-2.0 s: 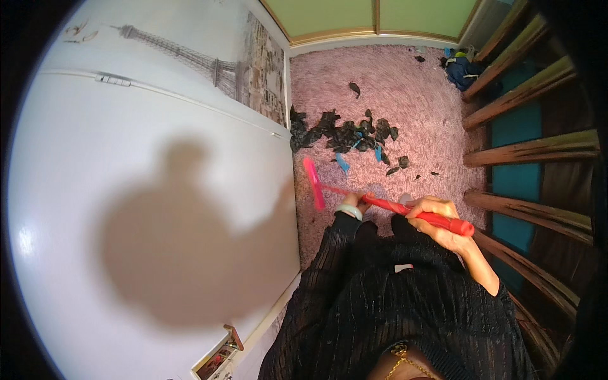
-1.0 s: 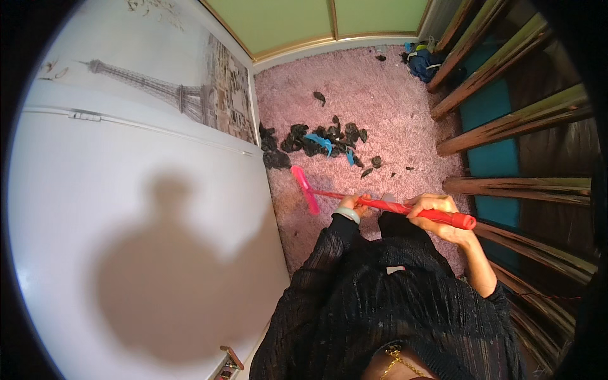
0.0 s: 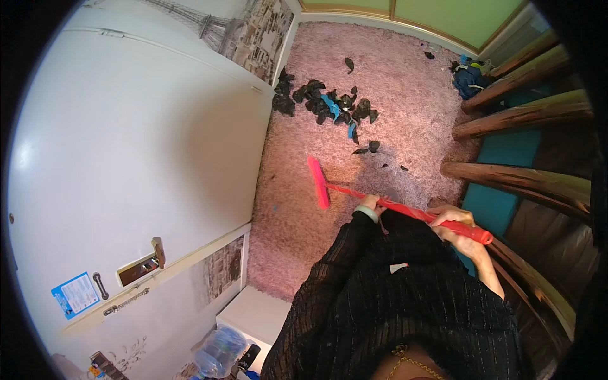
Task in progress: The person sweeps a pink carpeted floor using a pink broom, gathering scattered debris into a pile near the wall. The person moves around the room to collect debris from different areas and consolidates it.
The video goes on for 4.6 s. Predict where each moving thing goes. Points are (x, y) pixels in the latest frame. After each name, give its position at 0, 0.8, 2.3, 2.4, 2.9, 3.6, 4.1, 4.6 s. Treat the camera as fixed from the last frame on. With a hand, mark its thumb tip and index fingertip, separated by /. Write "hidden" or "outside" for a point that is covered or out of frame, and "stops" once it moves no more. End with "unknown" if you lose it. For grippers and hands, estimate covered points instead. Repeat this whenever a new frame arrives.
pink broom with red handle: (379, 201) (390, 184) (433, 97) (435, 101) (444, 121) (425, 102) (309, 153) (271, 198)
left hand: (378, 193)/(379, 193) (385, 173)/(387, 174) (402, 108)/(407, 106) (406, 111)/(411, 110) (418, 132)/(422, 129) (402, 110)/(406, 109) (316, 148)/(322, 147) (292, 199)/(290, 197)
right hand: (439, 233)/(438, 228) (448, 234)/(449, 230) (510, 117)/(502, 102) (516, 115)/(508, 104) (500, 119)/(492, 110) (475, 93)/(466, 86) (346, 147)/(340, 135) (262, 191)/(265, 187)

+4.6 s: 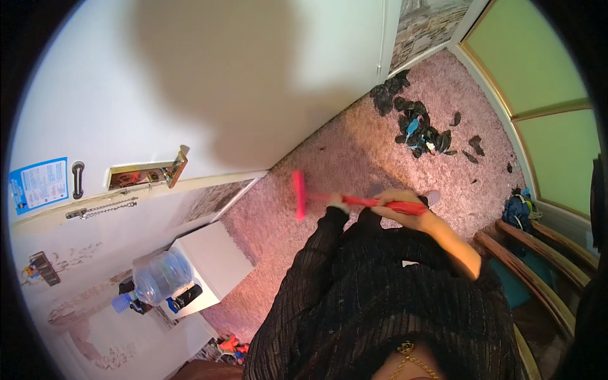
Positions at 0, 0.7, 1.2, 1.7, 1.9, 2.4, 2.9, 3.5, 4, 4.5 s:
pink broom with red handle: (349, 199) (354, 188) (404, 180) (408, 182) (434, 168) (396, 168) (466, 166) (489, 167) (449, 146) (463, 118)
pile of black and blue scraps: (413, 124) (413, 124) (413, 124) (413, 124) (413, 124) (413, 124) (424, 123) (460, 121) (514, 116) (483, 96)
left hand: (350, 203)/(349, 197) (344, 179)/(345, 180) (398, 167)/(397, 171) (399, 171)/(400, 174) (426, 159)/(425, 164) (383, 164)/(386, 167) (451, 161)/(450, 164) (466, 158)/(464, 159) (419, 138)/(419, 140) (436, 113)/(440, 116)
right hand: (378, 213)/(380, 210) (391, 202)/(393, 200) (444, 231)/(448, 224) (451, 215)/(455, 212) (476, 223)/(481, 217) (444, 197)/(445, 194) (514, 221)/(517, 217) (531, 211)/(534, 208) (505, 179)/(504, 175) (507, 143)/(511, 141)

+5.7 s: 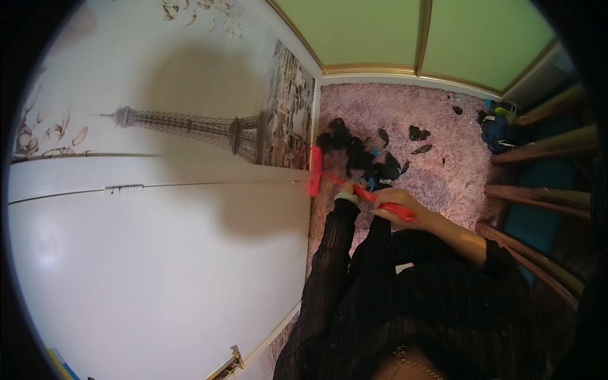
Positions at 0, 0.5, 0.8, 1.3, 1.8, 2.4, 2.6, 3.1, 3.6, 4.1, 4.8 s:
pink broom with red handle: (357, 190) (380, 187) (362, 178) (385, 179) (390, 201) (407, 228) (425, 219) (425, 207) (437, 195) (410, 211) (385, 183)
pile of black and blue scraps: (362, 158) (359, 153) (366, 150) (366, 145) (375, 152) (375, 152) (384, 154) (393, 141) (396, 137) (391, 132) (391, 132)
left hand: (351, 183)/(355, 183) (377, 176)/(381, 181) (358, 172)/(359, 173) (381, 171)/(383, 174) (384, 190)/(387, 193) (402, 213)/(403, 212) (416, 208)/(420, 208) (411, 190)/(414, 193) (426, 187)/(430, 186) (400, 203)/(404, 204) (374, 175)/(378, 176)
right hand: (378, 213)/(380, 208) (405, 233)/(410, 228) (384, 211)/(386, 204) (412, 227)/(416, 221) (423, 228)/(426, 223) (453, 252)/(455, 245) (465, 244)/(468, 238) (469, 250)/(467, 243) (481, 221)/(478, 221) (457, 219)/(452, 219) (433, 194)/(430, 193)

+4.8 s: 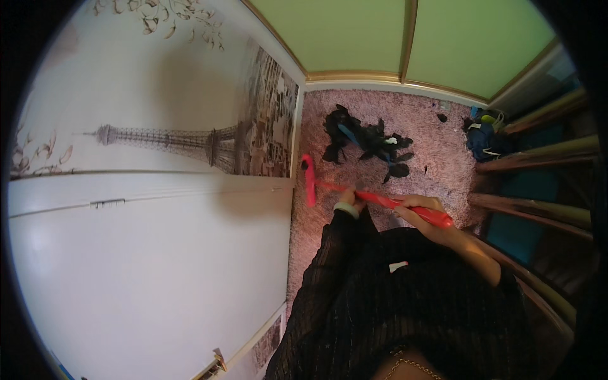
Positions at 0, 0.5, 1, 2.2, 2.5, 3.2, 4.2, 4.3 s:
pink broom with red handle: (360, 195) (355, 159) (331, 162) (357, 133) (348, 144) (357, 142) (339, 165) (340, 165)
pile of black and blue scraps: (365, 140) (342, 123) (333, 104) (360, 111) (363, 117) (352, 109) (353, 88) (353, 88)
left hand: (352, 185)/(356, 185) (360, 155)/(368, 158) (335, 161)/(342, 164) (358, 135)/(366, 139) (348, 146)/(353, 148) (357, 142)/(365, 149) (341, 168)/(347, 169) (342, 167)/(348, 169)
right hand: (402, 213)/(400, 212) (367, 170)/(373, 174) (351, 162)/(353, 162) (380, 150)/(384, 143) (378, 159)/(380, 150) (379, 171)/(384, 162) (366, 159)/(368, 155) (368, 158)/(370, 155)

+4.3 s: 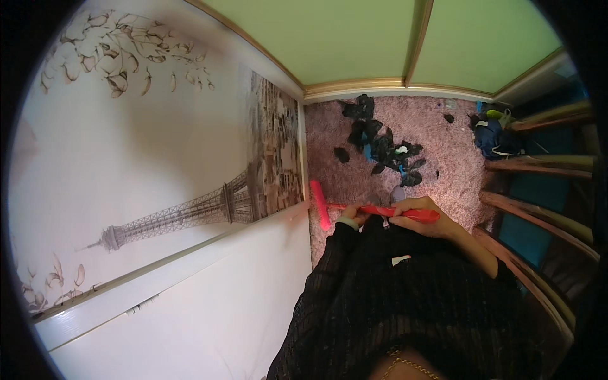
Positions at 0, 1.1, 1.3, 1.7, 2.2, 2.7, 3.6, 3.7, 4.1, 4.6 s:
pink broom with red handle: (363, 209) (370, 151) (350, 139) (374, 145) (359, 165) (408, 167) (401, 188) (394, 192) (376, 205) (401, 192)
pile of black and blue scraps: (378, 142) (371, 129) (372, 129) (374, 128) (380, 137) (381, 130) (378, 144) (381, 143) (381, 143) (389, 144)
left hand: (359, 198)/(366, 198) (367, 143)/(373, 148) (346, 133)/(354, 138) (379, 139)/(384, 146) (357, 161)/(362, 166) (405, 158)/(409, 165) (395, 175)/(401, 179) (390, 180)/(395, 181) (376, 194)/(381, 195) (396, 176)/(401, 180)
right hand: (400, 223)/(401, 218) (399, 180)/(402, 176) (380, 157)/(384, 156) (405, 162)/(403, 163) (391, 183)/(393, 181) (443, 205)/(447, 204) (437, 229)/(441, 224) (433, 234)/(437, 231) (413, 224)/(414, 221) (437, 237)/(440, 233)

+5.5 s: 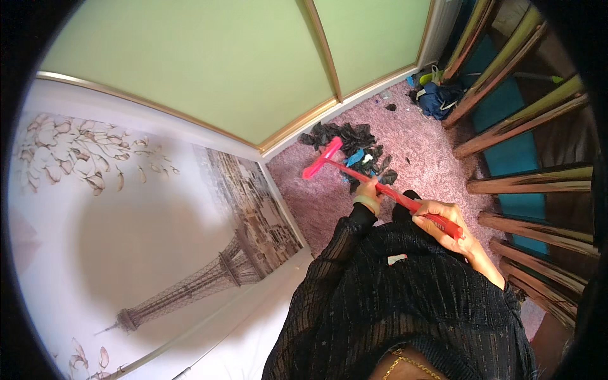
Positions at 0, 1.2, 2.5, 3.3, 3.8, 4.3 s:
pink broom with red handle: (379, 187) (383, 186) (431, 190) (443, 201) (442, 214) (440, 190)
pile of black and blue scraps: (353, 150) (374, 143) (408, 144) (419, 159) (404, 155) (400, 144)
left hand: (369, 174)/(373, 179) (368, 181)/(374, 181) (417, 180)/(416, 187) (429, 193)/(430, 198) (427, 201)/(427, 208) (427, 182)/(428, 189)
right hand: (415, 222)/(418, 217) (426, 202)/(426, 201) (474, 201)/(474, 201) (483, 210)/(486, 209) (491, 234)/(491, 228) (483, 201)/(482, 201)

